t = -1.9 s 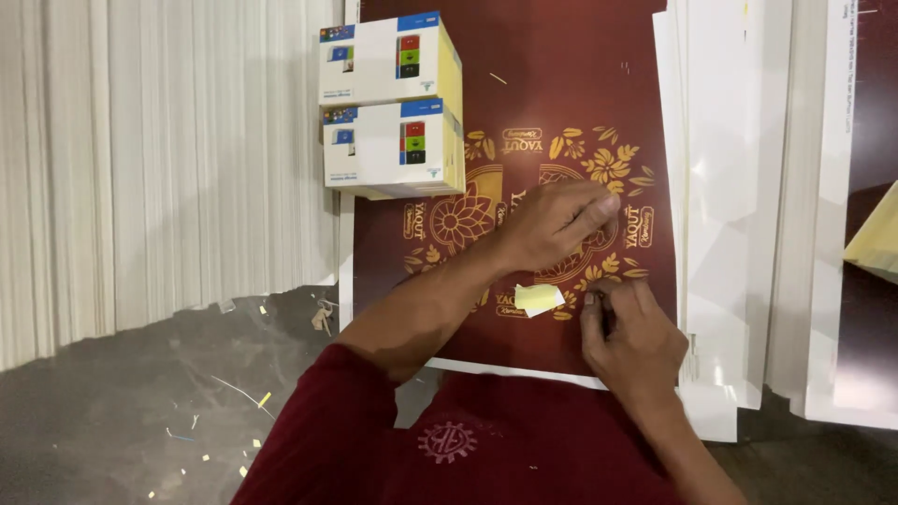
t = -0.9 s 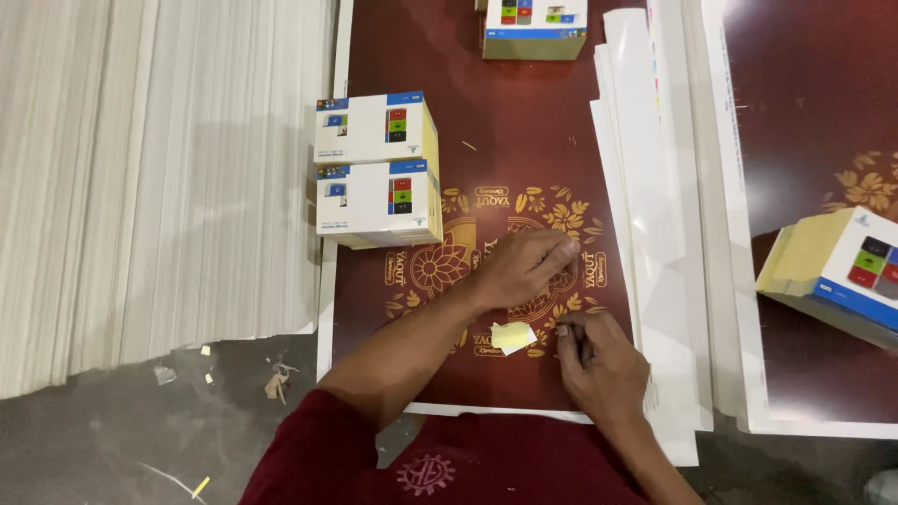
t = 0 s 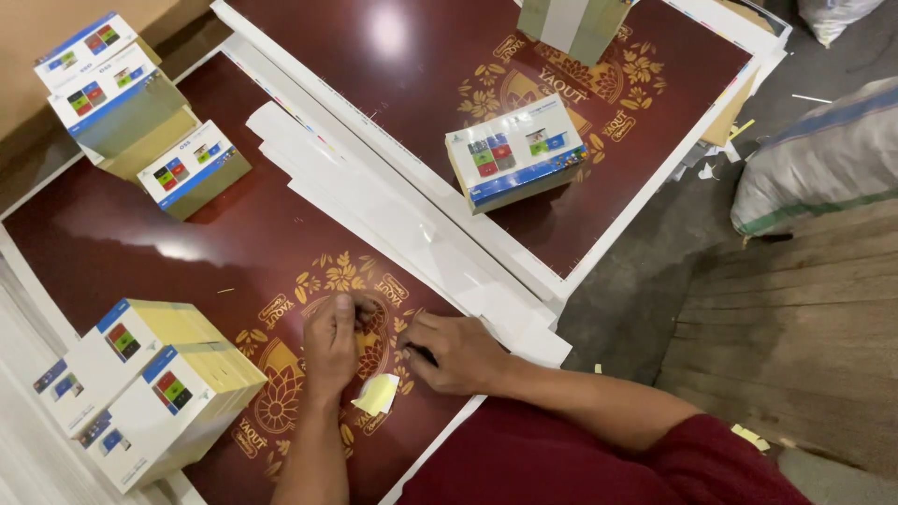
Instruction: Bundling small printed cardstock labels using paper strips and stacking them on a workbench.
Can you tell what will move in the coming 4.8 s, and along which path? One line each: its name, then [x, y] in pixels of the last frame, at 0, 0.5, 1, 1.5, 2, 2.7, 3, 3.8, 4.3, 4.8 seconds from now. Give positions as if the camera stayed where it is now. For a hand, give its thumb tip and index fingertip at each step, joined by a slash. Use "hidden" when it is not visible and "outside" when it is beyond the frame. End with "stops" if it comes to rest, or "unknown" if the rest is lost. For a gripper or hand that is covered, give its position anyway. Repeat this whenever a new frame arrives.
label bundle wrapped with a white paper strip: [572, 21] [572, 21] [572, 21] [572, 21] [572, 21] [591, 0] outside outside [397, 85] [257, 235]
left hand: [342, 298]/[368, 309] [348, 294]/[374, 308] [347, 296]/[372, 308] [351, 292]/[375, 308] [345, 294]/[372, 305] [350, 301]/[370, 316] [353, 300]/[370, 315] [353, 293]/[368, 310] [353, 292]/[370, 301] [375, 279]/[388, 289]
right hand: [406, 356]/[405, 346] [405, 352]/[405, 343] [403, 353]/[403, 342] [406, 352]/[404, 342] [654, 88]/[697, 57] [601, 52]/outside [617, 23]/outside outside [457, 75]/[436, 20] [305, 264]/[298, 181]

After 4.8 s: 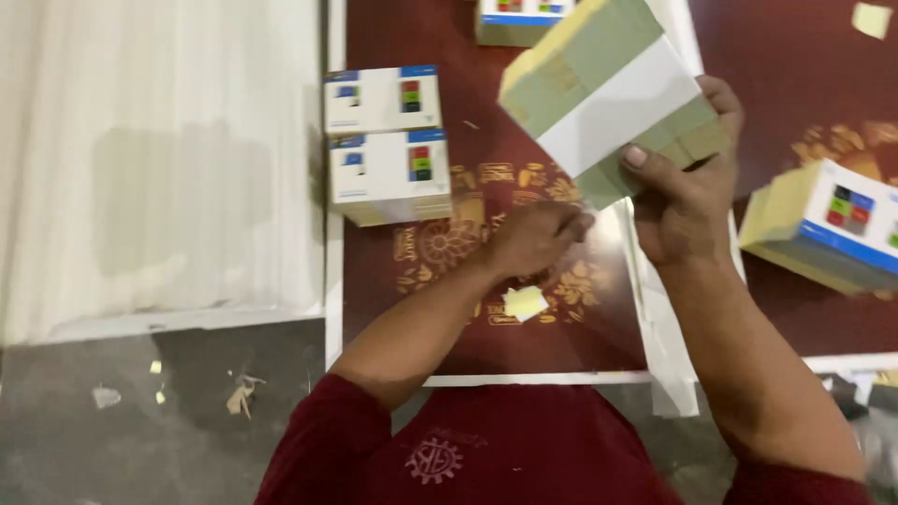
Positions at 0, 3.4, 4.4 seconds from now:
label bundle wrapped with a white paper strip: [613, 104] hidden [331, 9]
small yellow and white paper scrap: [525, 303] [525, 303] [485, 231]
left hand: [587, 220]/[575, 236] [469, 276]/[466, 265] [447, 201]/[451, 195]
right hand: [627, 162]/[690, 92] [214, 111]/[137, 75] [553, 239]/[560, 204]

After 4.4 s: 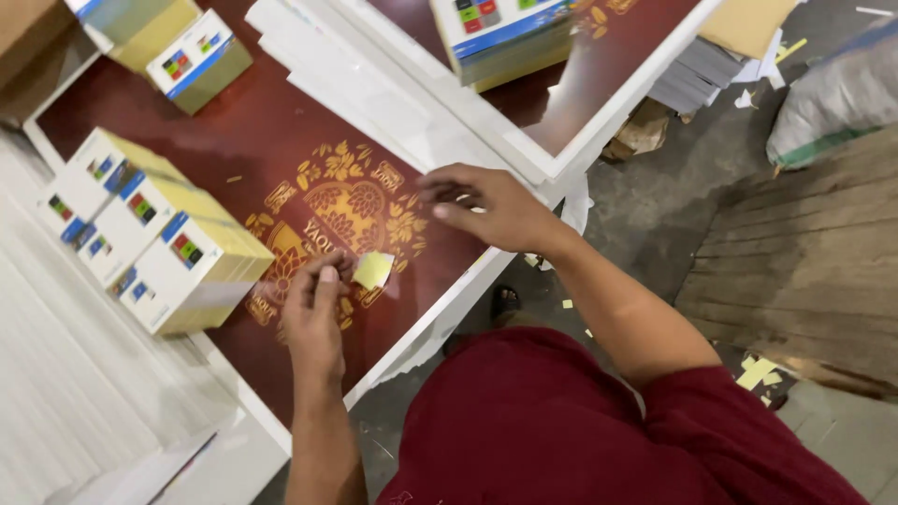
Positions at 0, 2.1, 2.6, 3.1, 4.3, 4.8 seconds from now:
unbanded stack of printed labels: [505, 34] [525, 78] [525, 74] [576, 29] [523, 80] [521, 91]
left hand: [331, 269]/[334, 256] [482, 94]/[503, 88] [486, 90]/[510, 85] [526, 72]/[523, 66] [487, 100]/[490, 92] [484, 108]/[504, 96]

